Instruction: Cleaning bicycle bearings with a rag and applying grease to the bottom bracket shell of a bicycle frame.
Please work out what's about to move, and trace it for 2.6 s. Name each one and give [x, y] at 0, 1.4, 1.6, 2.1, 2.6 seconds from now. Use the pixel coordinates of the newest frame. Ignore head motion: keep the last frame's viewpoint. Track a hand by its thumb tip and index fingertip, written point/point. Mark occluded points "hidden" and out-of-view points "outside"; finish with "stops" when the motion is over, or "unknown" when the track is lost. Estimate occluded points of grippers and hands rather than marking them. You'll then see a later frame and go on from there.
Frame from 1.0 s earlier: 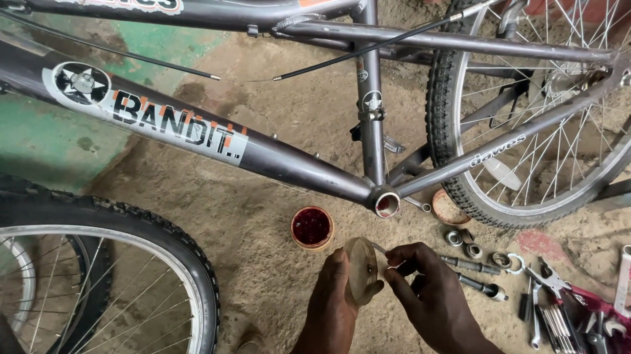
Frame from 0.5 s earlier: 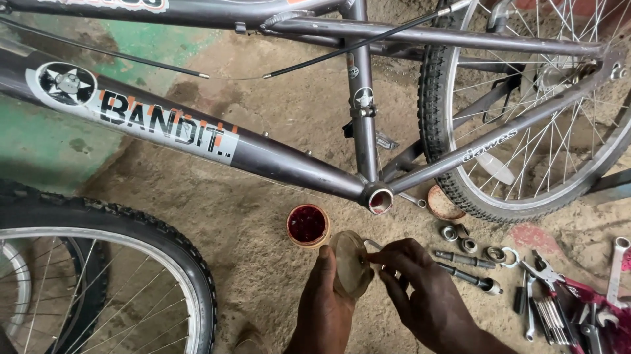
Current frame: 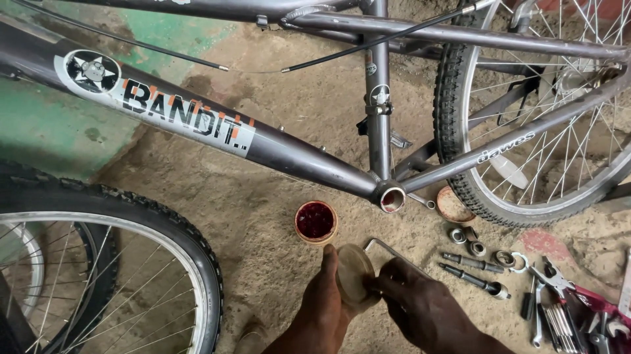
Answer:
round translucent plastic container: [355, 276] [279, 268] [279, 265] [304, 259] [313, 255]
left hand: [322, 247]/[353, 257] [244, 250]/[294, 256] [244, 248]/[290, 251] [267, 238]/[308, 240] [276, 234]/[319, 234]
right hand: [386, 298]/[365, 284] [337, 242]/[323, 210] [339, 247]/[329, 218] [345, 264]/[323, 262] [353, 256]/[340, 251]

